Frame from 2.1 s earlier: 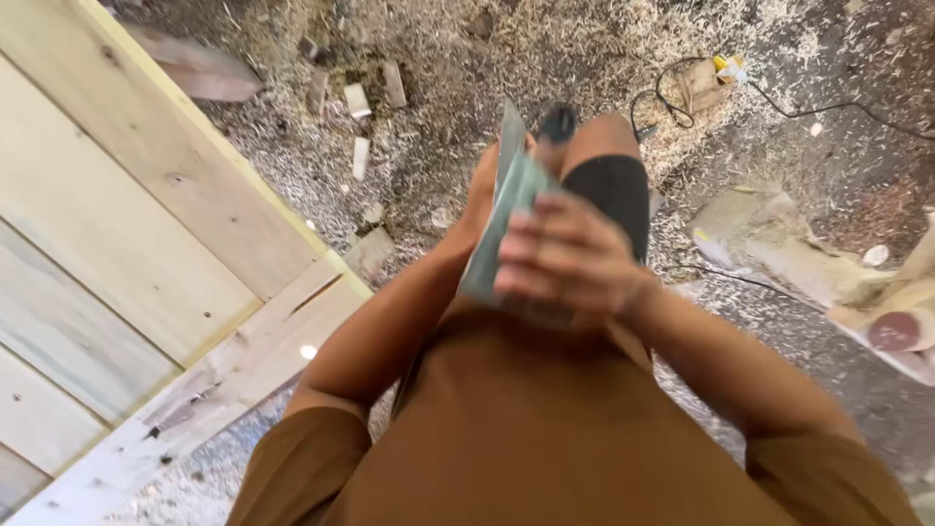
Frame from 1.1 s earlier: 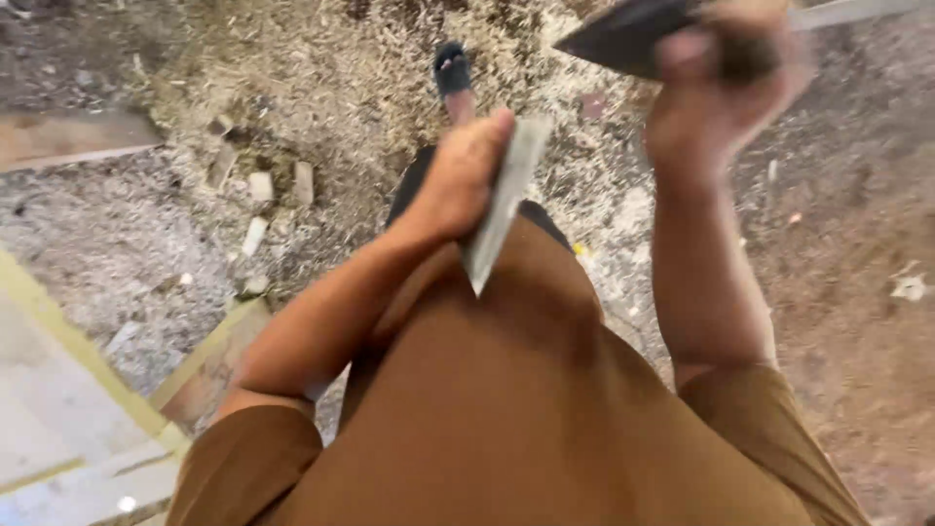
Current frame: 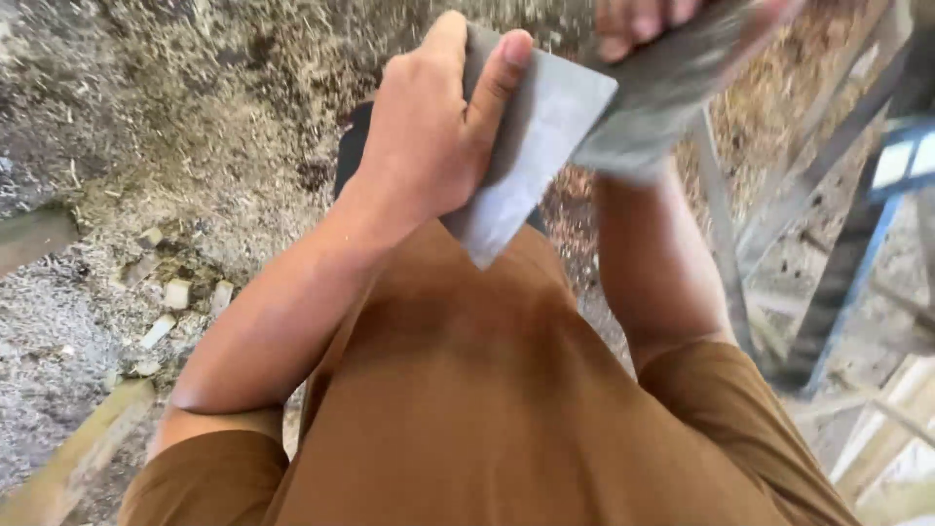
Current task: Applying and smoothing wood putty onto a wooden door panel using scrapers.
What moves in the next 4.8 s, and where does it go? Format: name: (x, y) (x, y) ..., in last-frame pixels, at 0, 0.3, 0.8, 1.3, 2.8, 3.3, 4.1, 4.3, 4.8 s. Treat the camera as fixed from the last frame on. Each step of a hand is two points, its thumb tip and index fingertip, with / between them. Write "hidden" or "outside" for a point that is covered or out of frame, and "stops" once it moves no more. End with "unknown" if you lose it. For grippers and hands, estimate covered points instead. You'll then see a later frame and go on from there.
grey metal scraper plate: (529, 143) outside outside hidden hidden hidden hidden hidden outside
black scraper plate: (665, 88) outside outside hidden hidden hidden hidden outside outside
left hand: (527, 48)/(466, 75) outside outside unknown
right hand: (817, 2)/(694, 14) outside outside unknown

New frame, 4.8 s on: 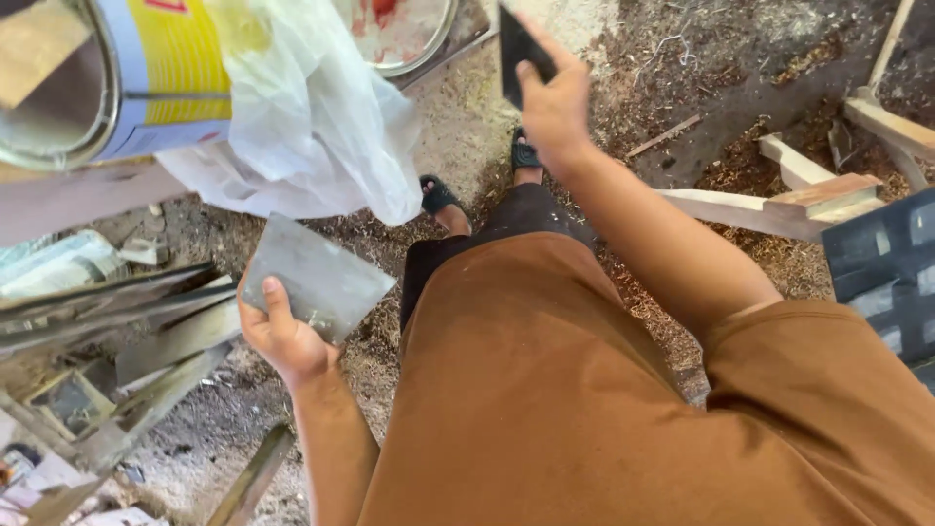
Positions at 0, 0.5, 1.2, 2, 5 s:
grey metal scraper plate: (317, 278) (323, 265) (332, 287) (358, 259) (118, 173)
black scraper plate: (520, 58) (514, 115) (511, 93) (520, 177) (209, 232)
left hand: (271, 276)/(266, 252) (280, 261)/(280, 237) (287, 286)/(285, 264) (309, 279)/(331, 254) (77, 201)/(148, 231)
right hand: (516, 65)/(516, 15) (528, 122)/(495, 87) (514, 76)/(518, 53) (544, 159)/(553, 137) outside

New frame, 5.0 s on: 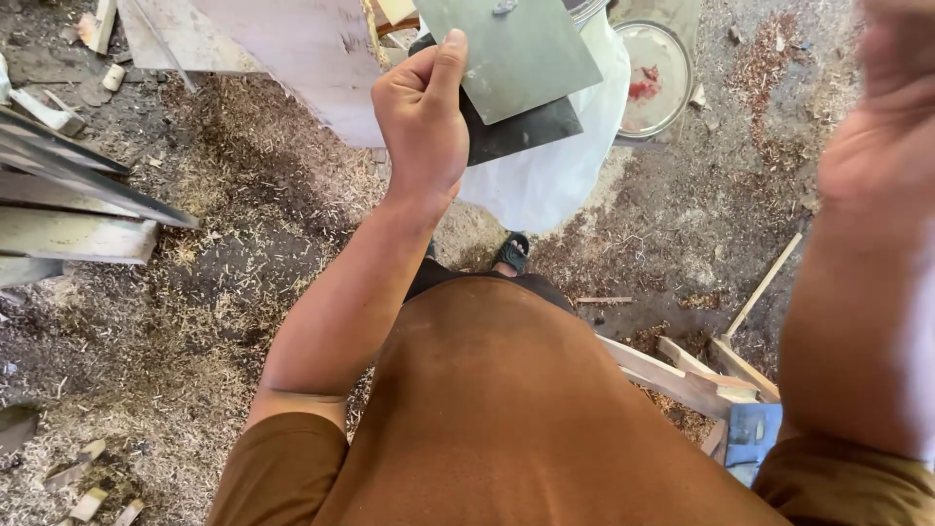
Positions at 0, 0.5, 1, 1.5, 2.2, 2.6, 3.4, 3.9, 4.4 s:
grey metal scraper plate: (514, 47) (526, 43) (510, 45) (499, 46) (495, 24) (482, 32) (434, 82) (460, 32) (488, 28)
black scraper plate: (514, 131) (525, 119) (518, 126) (518, 132) (518, 131) (504, 136) (458, 166) (479, 138) (504, 127)
wooden stirring stick: hidden (801, 50) (756, 120) (775, 121) (823, 107) (784, 62) outside outside hidden
left hand: (453, 37)/(458, 97) (457, 34)/(452, 101) (448, 39)/(454, 99) (446, 47)/(464, 90) (452, 55)/(468, 98) (440, 68)/(457, 114) (388, 111)/(415, 135) (414, 58)/(426, 99) (440, 42)/(433, 103)
right hand: outside outside/(863, 105) (920, 270)/(892, 204) (904, 288)/(895, 209) outside outside outside outside unknown

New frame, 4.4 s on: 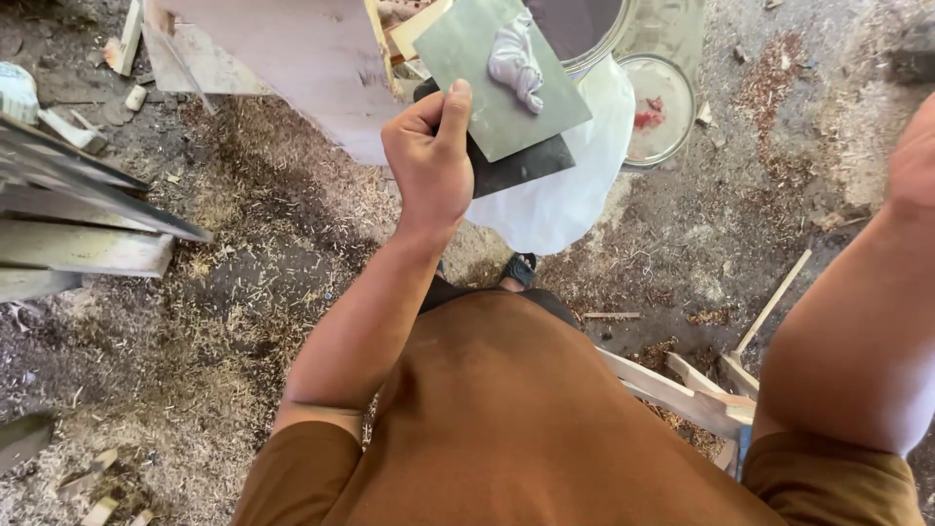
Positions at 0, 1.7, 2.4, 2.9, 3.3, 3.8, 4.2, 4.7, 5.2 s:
grey metal scraper plate: (503, 76) (512, 93) (523, 122) (542, 140) (467, 175) (475, 234) (463, 233) stops
black scraper plate: (517, 167) (526, 196) (530, 222) (626, 167) (678, 230) (730, 172) (670, 129) (657, 133) (651, 147)
left hand: (457, 89)/(449, 144) (468, 128)/(483, 162) (472, 163)/(487, 197) (480, 178)/(477, 217) (420, 195)/(431, 155) (424, 236)/(436, 197) (418, 238)/(431, 203) (412, 237)/(426, 204) (417, 230)/(432, 197)

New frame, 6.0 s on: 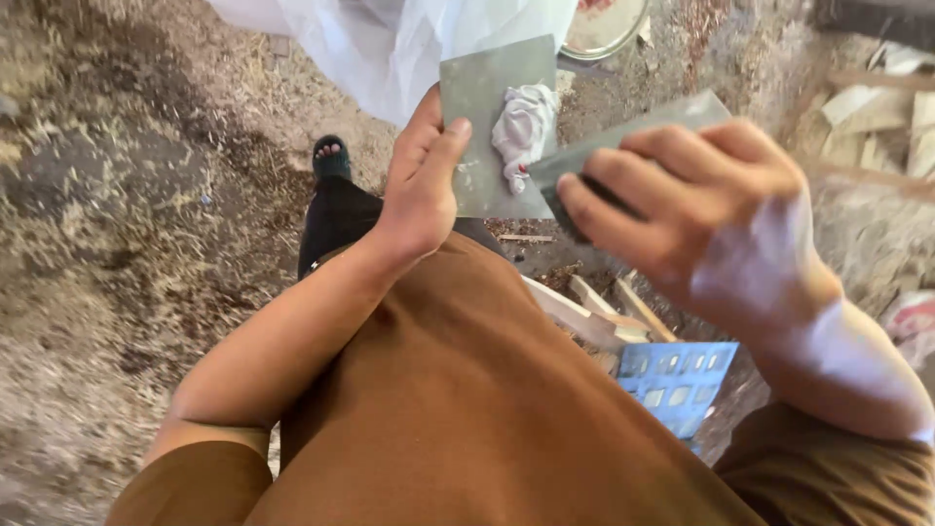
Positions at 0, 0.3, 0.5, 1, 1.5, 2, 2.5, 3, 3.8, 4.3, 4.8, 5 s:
grey metal scraper plate: (501, 129) (454, 137) (429, 168) (139, 343) outside outside outside outside outside outside outside outside
black scraper plate: (621, 150) (498, 139) (443, 135) (45, 386) outside outside outside outside outside outside outside outside
left hand: (463, 125)/(482, 77) (424, 148)/(428, 107) (392, 175)/(394, 133) (121, 360)/(105, 328) outside outside outside outside outside outside outside outside
right hand: (588, 192)/(577, 185) (505, 166)/(491, 164) (462, 196)/(443, 194) (95, 400)/(93, 405) outside outside outside outside outside outside outside outside

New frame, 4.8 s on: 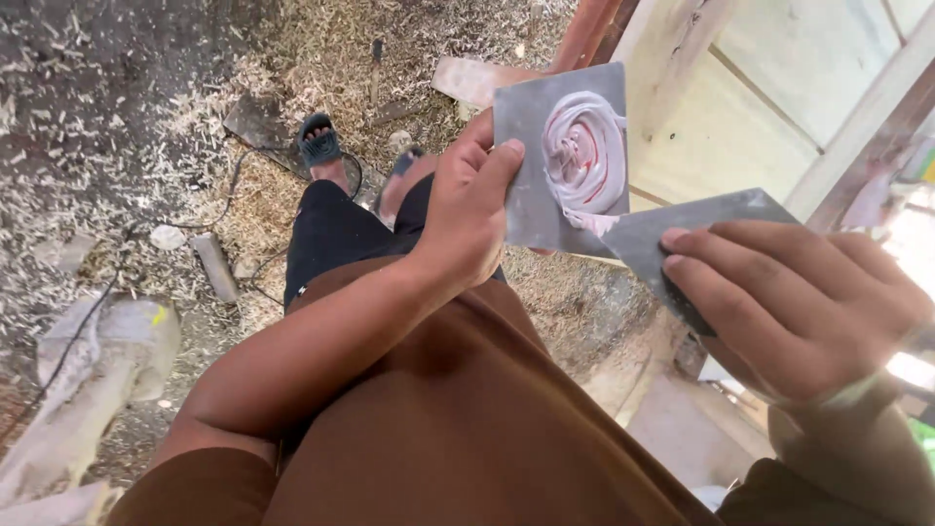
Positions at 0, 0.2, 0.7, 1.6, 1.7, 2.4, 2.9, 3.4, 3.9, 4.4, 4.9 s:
grey metal scraper plate: (562, 158) (580, 125) outside outside outside outside outside outside outside outside outside
black scraper plate: (694, 241) (729, 210) outside outside outside outside outside outside outside outside outside
left hand: (516, 143)/(537, 113) (541, 113)/(568, 86) outside outside outside outside outside outside outside outside outside
right hand: (682, 263)/(685, 252) (705, 225)/(709, 218) outside outside outside outside outside outside outside outside outside

